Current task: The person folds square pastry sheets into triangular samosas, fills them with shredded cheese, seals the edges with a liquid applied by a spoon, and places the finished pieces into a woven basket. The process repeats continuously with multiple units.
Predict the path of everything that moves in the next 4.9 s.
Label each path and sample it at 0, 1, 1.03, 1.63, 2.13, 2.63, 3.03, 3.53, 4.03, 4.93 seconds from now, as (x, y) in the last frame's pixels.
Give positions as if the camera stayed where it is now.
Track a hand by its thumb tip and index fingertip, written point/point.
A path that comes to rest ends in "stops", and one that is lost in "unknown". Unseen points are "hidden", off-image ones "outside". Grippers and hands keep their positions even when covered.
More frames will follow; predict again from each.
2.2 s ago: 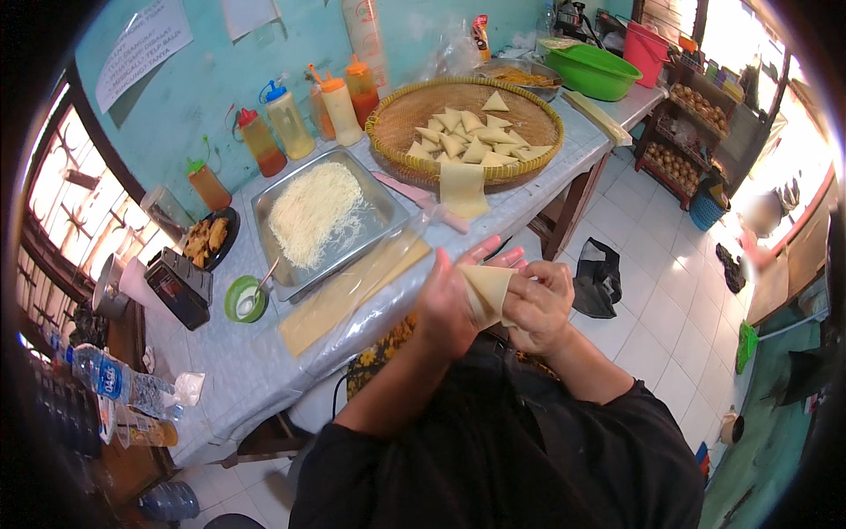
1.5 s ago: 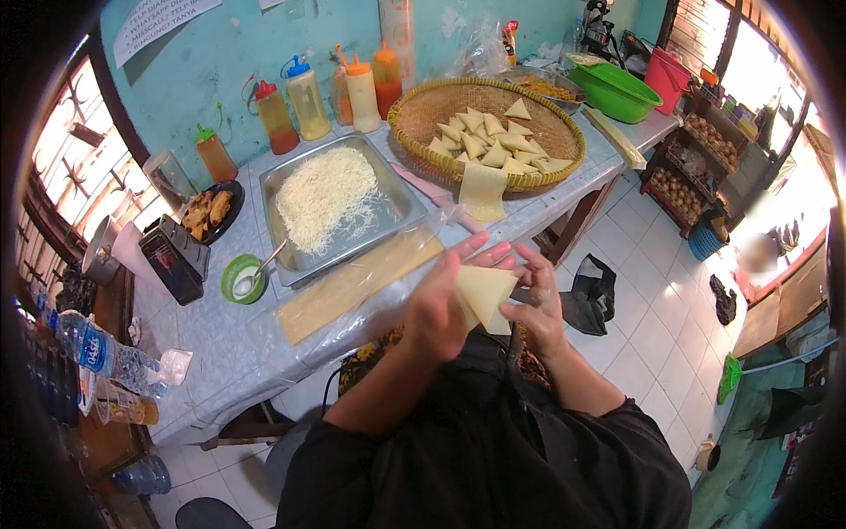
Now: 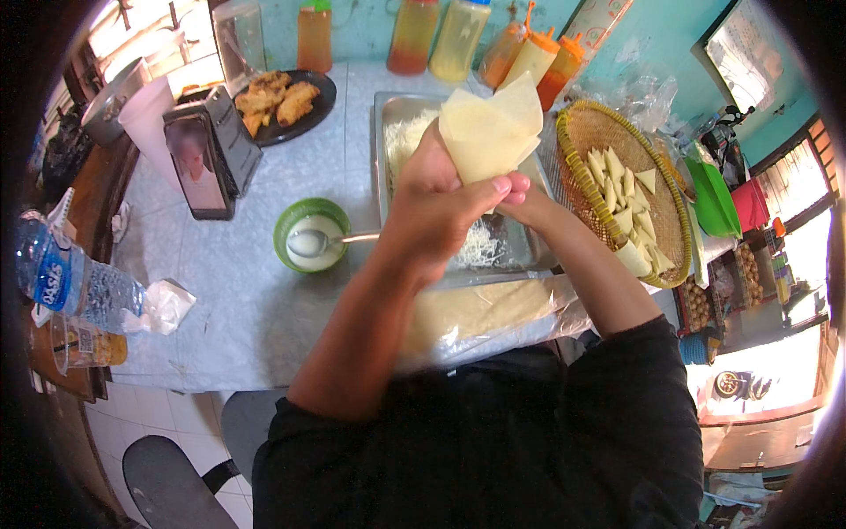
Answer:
pale pastry sheet (samosa wrapper): (489, 132) (505, 183) (504, 183) (484, 179) (488, 183) (482, 177) (452, 137) (451, 141) (469, 160) (481, 189)
left hand: (502, 184)/(490, 124) (504, 212)/(503, 170) (501, 212)/(500, 172) (482, 207)/(468, 166) (493, 211)/(489, 168) (494, 200)/(490, 168) (467, 158)/(452, 135) (473, 174)/(451, 130) (486, 192)/(472, 147) (484, 219)/(488, 180)
right hand: (475, 210)/(466, 204) (473, 270)/(469, 260) (467, 272)/(463, 264) (544, 187)/(525, 180) (514, 166)/(501, 152) (518, 154)/(513, 144) (478, 230)/(475, 227) (452, 231)/(434, 231) (493, 248)/(487, 240) (516, 177)/(505, 171)

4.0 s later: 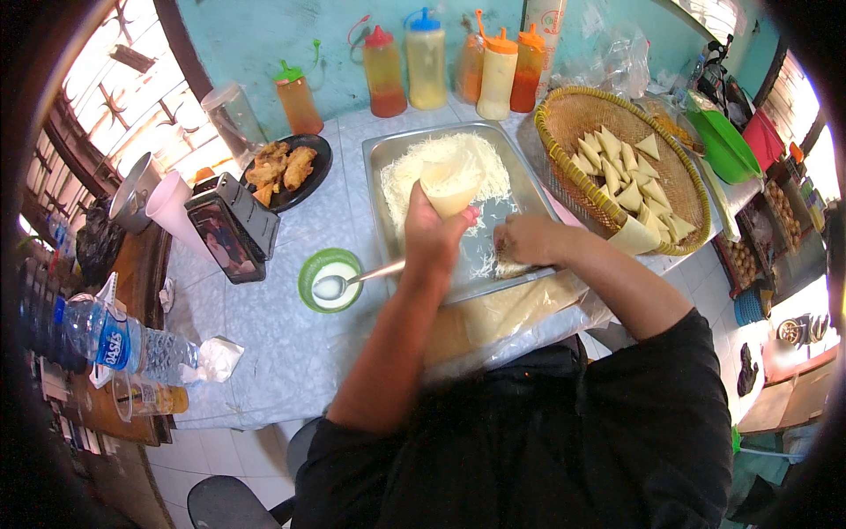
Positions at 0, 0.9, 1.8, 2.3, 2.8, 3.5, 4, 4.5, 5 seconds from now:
pale pastry sheet (samosa wrapper): (449, 185) (473, 207) (467, 188) (449, 158) (494, 178) (482, 199) (487, 205) (483, 198) (491, 203)
left hand: (471, 210)/(451, 172) (481, 234)/(478, 197) (479, 198)/(477, 187) (457, 174)/(449, 155) (505, 206)/(492, 175) (496, 225)/(482, 188) (500, 200)/(505, 194) (491, 193)/(494, 185) (495, 209)/(499, 189)
right hand: (505, 257)/(499, 251) (497, 189)/(485, 186) (516, 165)/(514, 172) (445, 274)/(436, 256) (530, 264)/(522, 266) (495, 175)/(482, 173) (493, 188)/(472, 176) (491, 167)/(471, 145) (532, 203)/(483, 193)

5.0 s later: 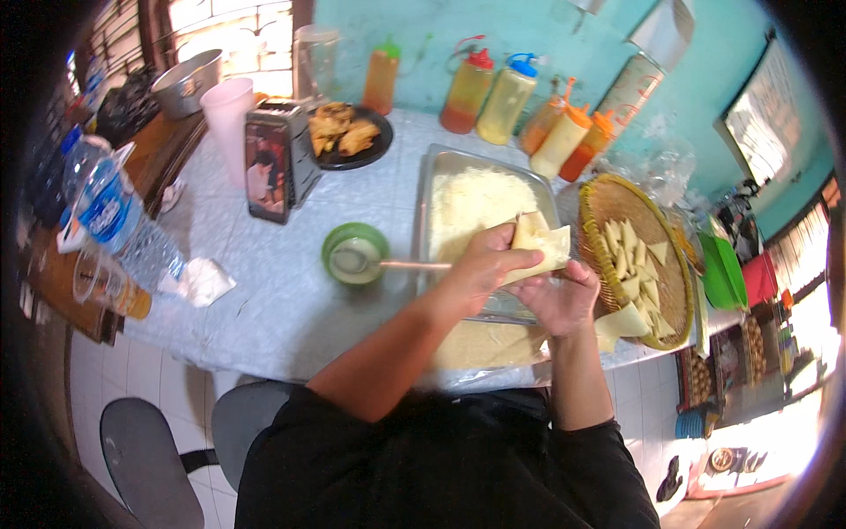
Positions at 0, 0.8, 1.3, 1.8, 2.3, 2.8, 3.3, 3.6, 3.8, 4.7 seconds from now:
pale pastry sheet (samosa wrapper): (537, 247) (538, 254) (548, 263) (555, 263) (563, 250) (534, 266) (522, 277) (512, 255) (507, 245) (543, 242)
left hand: (540, 254)/(546, 239) (533, 245)/(543, 243) (519, 236)/(537, 236) (510, 224)/(535, 241) (515, 215)/(539, 243) (536, 250)/(548, 265) (525, 251)/(530, 261) (513, 226)/(524, 235) (499, 218)/(508, 222) (526, 235)/(537, 238)
right hand: (572, 261)/(532, 236) (541, 258)/(537, 233) (538, 272)/(536, 238) (532, 291)/(528, 247) (560, 265)/(555, 240) (546, 271)/(526, 269) (519, 291)/(507, 259) (528, 276)/(519, 271) (543, 270)/(543, 255) (553, 261)/(554, 242)

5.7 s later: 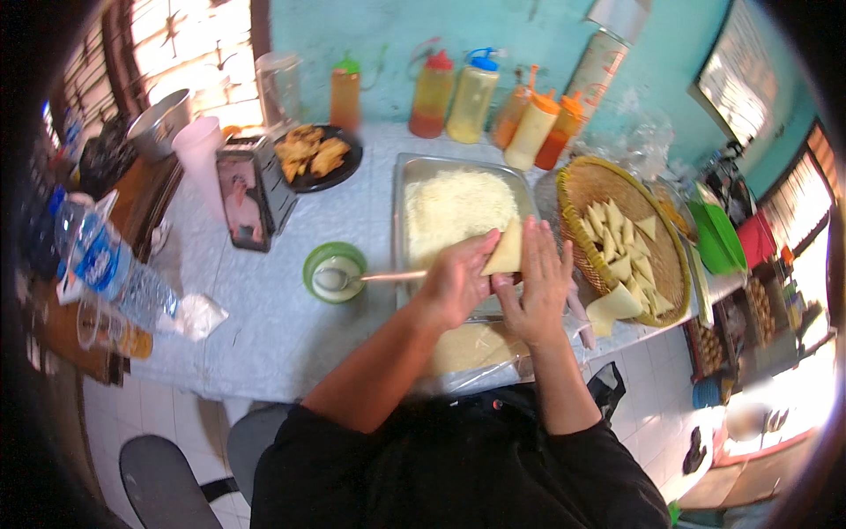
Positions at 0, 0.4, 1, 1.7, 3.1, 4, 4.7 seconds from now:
pale pastry sheet (samosa wrapper): (506, 251) (491, 255) (469, 253) (486, 267) (518, 272) (533, 253) (304, 238)
left hand: (493, 234)/(511, 228) (484, 248)/(494, 235) (466, 239)/(474, 228) (489, 260)/(492, 242) (522, 281)/(527, 261) (525, 255)/(523, 233) (292, 241)/(300, 238)
right hand: (499, 275)/(530, 224) (483, 285)/(519, 230) (460, 287)/(501, 230) (477, 297)/(520, 244) (523, 303)/(526, 264) (536, 272)/(532, 244) (452, 267)/(430, 246)

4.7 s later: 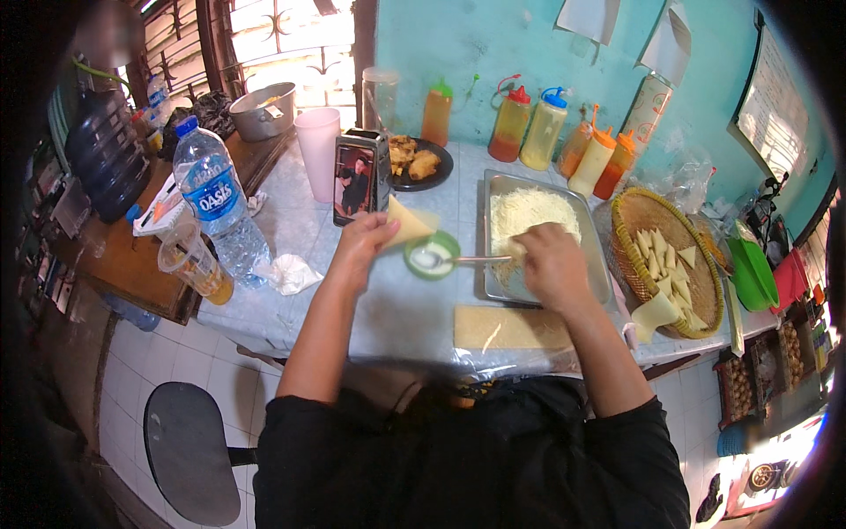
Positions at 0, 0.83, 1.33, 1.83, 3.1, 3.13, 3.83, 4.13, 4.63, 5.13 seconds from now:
pale pastry sheet (samosa wrapper): (406, 224) (405, 239) (400, 241) (412, 246) (543, 307) (548, 309) (611, 348) (621, 363) (620, 374) (616, 381)
metal spoon: (457, 261) (456, 262) (462, 239) (440, 234) (462, 251) stops
left hand: (396, 223)/(401, 223) (392, 234)/(396, 234) (390, 235)/(394, 236) (402, 241)/(405, 240) (528, 314)/(530, 291) (536, 316)/(536, 293) (614, 343)/(613, 333) (617, 361)/(615, 353) (617, 370)/(616, 364) (613, 374)/(614, 367)
right hand: (529, 258)/(514, 240) (489, 268)/(472, 255) (495, 269)/(481, 244) (478, 260)/(457, 235) (551, 332)/(540, 286) (557, 336)/(548, 290) (615, 367)/(628, 340) (613, 403)/(627, 377) (629, 389)/(643, 371) (623, 394)/(627, 381)

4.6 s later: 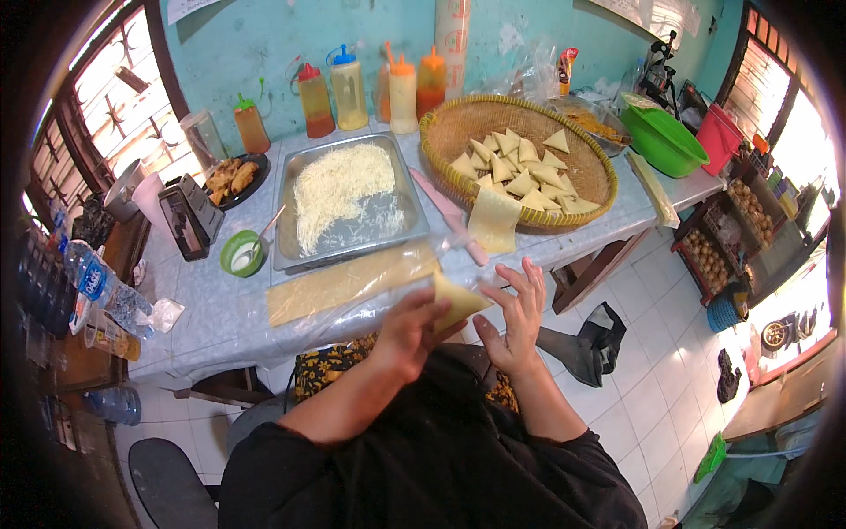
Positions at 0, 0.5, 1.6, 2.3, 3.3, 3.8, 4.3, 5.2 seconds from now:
pale pastry sheet (samosa wrapper): (456, 302) (457, 310) (484, 297) (452, 307) hidden hidden hidden hidden
long pale pastry sheet: (494, 220) (494, 220) (494, 220) (494, 220) (494, 220) (495, 218) (478, 244) (340, 284)
left hand: (443, 298)/(450, 291) (447, 304)/(456, 294) (453, 302)/(466, 301) (441, 321)/(437, 329) (323, 266)/(330, 252) (365, 296)/(377, 282) (454, 234)/(501, 265) (296, 228)/(324, 206)
right hand: (476, 315)/(481, 289) (474, 323)/(465, 307) (488, 311)/(490, 286) (460, 312)/(453, 297) (528, 247)/(525, 238) (525, 226)/(527, 215) (540, 255)/(529, 225) (469, 334)/(450, 320)

